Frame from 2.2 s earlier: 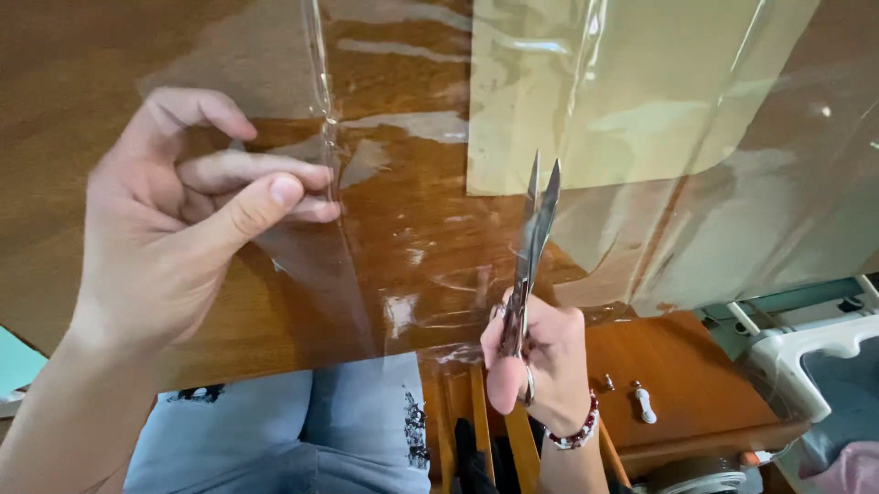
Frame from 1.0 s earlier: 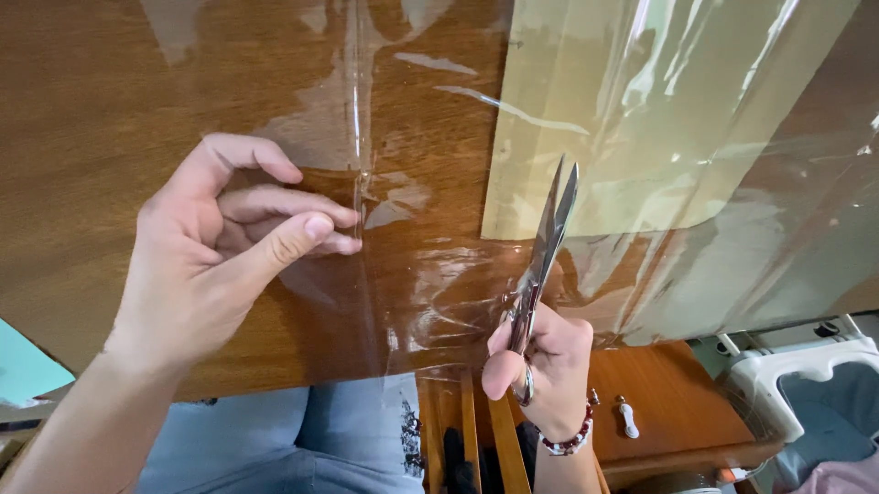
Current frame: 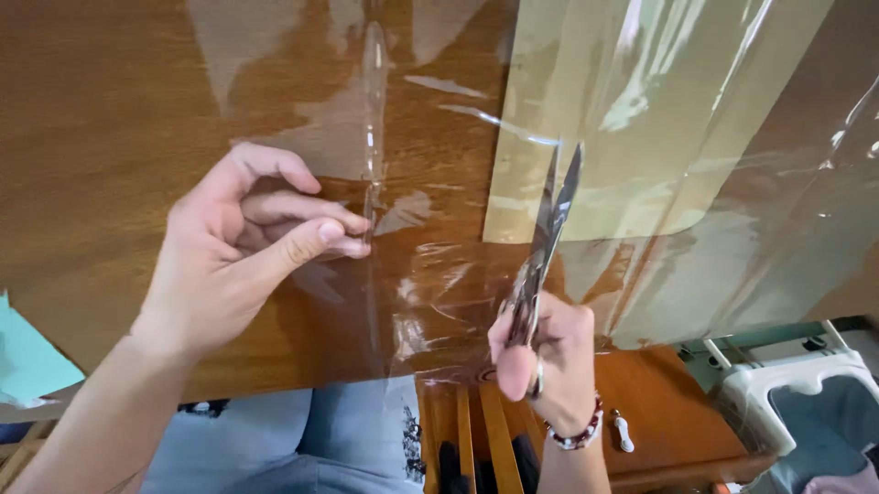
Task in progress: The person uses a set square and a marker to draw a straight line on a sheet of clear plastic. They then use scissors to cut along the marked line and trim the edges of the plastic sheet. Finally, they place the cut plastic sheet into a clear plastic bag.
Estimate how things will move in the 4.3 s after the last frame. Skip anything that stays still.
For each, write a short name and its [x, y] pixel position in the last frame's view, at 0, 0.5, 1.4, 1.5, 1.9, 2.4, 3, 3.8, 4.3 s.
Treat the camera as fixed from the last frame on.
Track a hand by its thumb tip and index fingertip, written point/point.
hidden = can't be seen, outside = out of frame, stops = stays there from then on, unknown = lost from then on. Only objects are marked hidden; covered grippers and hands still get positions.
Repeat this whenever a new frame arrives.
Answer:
metal scissors: [536, 274] [545, 245] [549, 245] [549, 246] [566, 171] [560, 163] [558, 170] [572, 102] [567, 96]
clear plastic strip: [556, 185] [576, 175] [575, 172] [575, 176] [606, 127] [601, 98] [602, 105] [612, 101] [609, 88]
left hand: [327, 228]/[307, 197] [328, 233]/[311, 205] [329, 233]/[312, 201] [326, 232]/[308, 204] [323, 223]/[309, 202] [319, 217]/[308, 198] [317, 216]/[303, 195] [309, 218]/[300, 193] [306, 215]/[299, 192]
right hand: [509, 359]/[496, 348] [514, 337]/[512, 321] [487, 315]/[521, 340] [503, 341]/[515, 329] [545, 287]/[521, 273] [512, 255]/[532, 269] [496, 249]/[528, 280] [531, 203]/[523, 230] [520, 186]/[524, 219]

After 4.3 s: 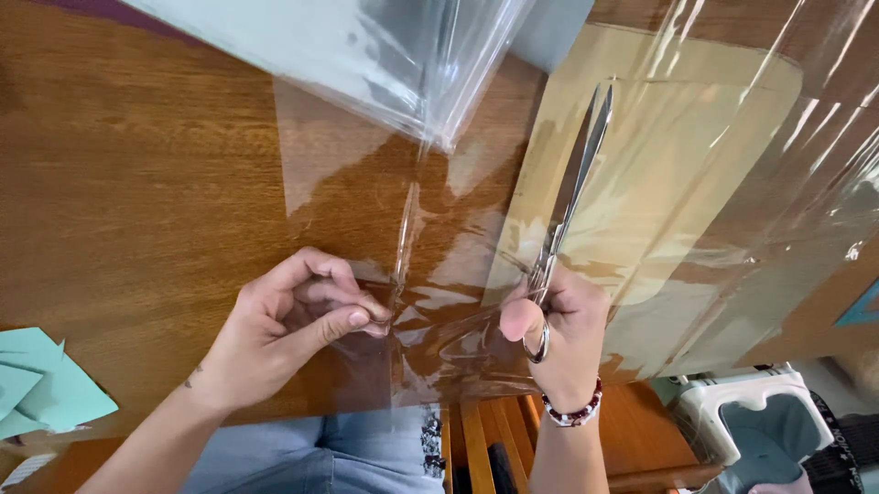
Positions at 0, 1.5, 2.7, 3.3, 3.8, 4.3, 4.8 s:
metal scissors: [554, 240] [553, 238] [747, 373] [710, 372] [715, 378] [764, 385] [730, 304]
clear plastic strip: [584, 233] [581, 233] [581, 231] [632, 236] [690, 259] stops
left hand: [356, 315]/[350, 296] [354, 317]/[349, 294] [338, 299]/[325, 285] [580, 185]/[652, 103] [585, 85]/outside [419, 290]/[369, 197] [450, 216]/[447, 142]
right hand: [519, 319]/[517, 315] [502, 300]/[522, 325] [690, 351]/[690, 290] [673, 343]/[670, 317] [693, 358]/[693, 346] [755, 382]/[746, 357] [737, 333]/[723, 377]

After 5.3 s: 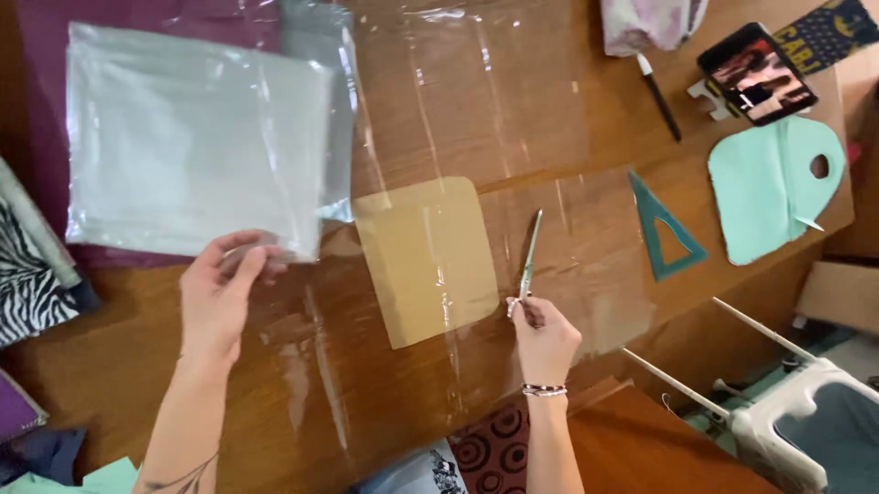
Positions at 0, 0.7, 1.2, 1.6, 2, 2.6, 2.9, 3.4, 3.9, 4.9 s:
large clear plastic sheet: [412, 110] [319, 119] [323, 120] [311, 286] [314, 287] [307, 287] [309, 289] [302, 277] [308, 281] [328, 263]
left hand: [256, 252]/[253, 233] [165, 310]/[167, 297] [103, 317]/[99, 296] outside [78, 353]/[113, 313] [119, 319]/[143, 286] [108, 320]/[136, 284] [139, 311]/[146, 298] [128, 320]/[136, 300] [299, 231]/[286, 178]
right hand: [513, 306]/[519, 300] [517, 185]/[561, 165] [513, 151]/[529, 161] [554, 339]/[556, 351] [500, 306]/[518, 294] [327, 314]/[314, 271] [323, 309]/[315, 270] [325, 283]/[317, 264] [331, 273]/[331, 253] [467, 198]/[509, 176]

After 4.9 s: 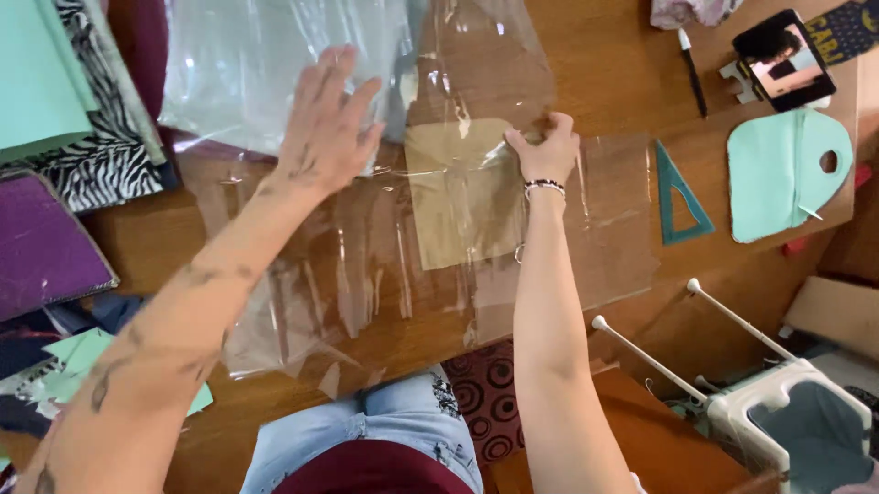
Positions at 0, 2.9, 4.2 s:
large clear plastic sheet: [371, 185] [263, 208] [323, 204]
left hand: [378, 121]/[373, 74] outside [95, 85]/[90, 48]
right hand: [509, 133]/[550, 118] [476, 216]/[503, 206] [562, 227]/[568, 208]

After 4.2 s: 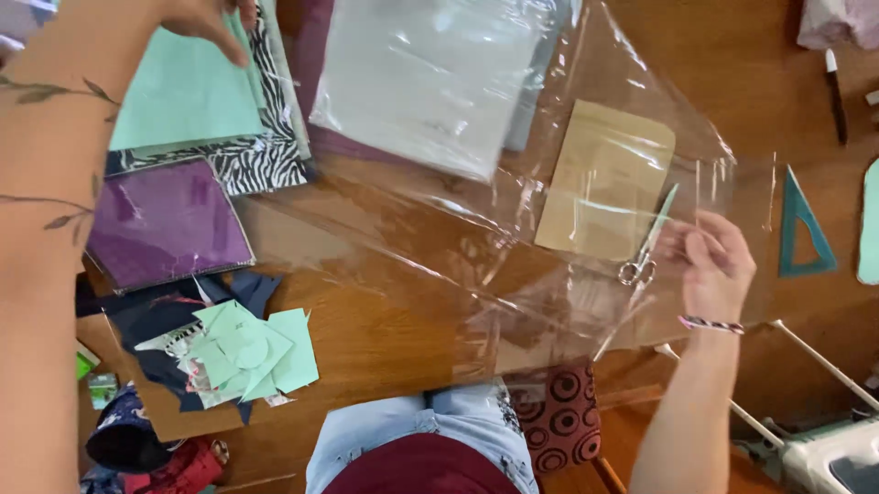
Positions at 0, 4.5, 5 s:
large clear plastic sheet: [439, 192] [489, 197] [466, 175]
right hand: [689, 237]/[697, 217] [516, 45]/[520, 8] outside

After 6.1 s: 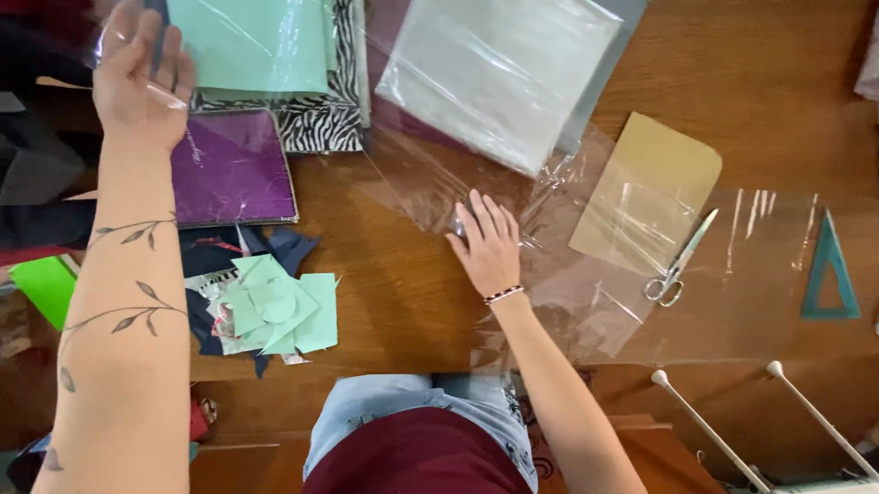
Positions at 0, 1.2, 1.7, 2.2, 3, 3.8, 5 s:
large clear plastic sheet: [426, 158] [414, 159] [423, 163] [454, 196] [495, 211] [505, 193] [558, 238]
left hand: [139, 43]/[124, 7] [221, 46]/[223, 10] [210, 25]/[206, 27] unknown
right hand: [448, 234]/[460, 204] [455, 255]/[469, 219] [487, 260]/[498, 233] [629, 310]/[662, 308] [659, 313]/[675, 312] [581, 266]/[628, 259] [766, 392]/[768, 396]

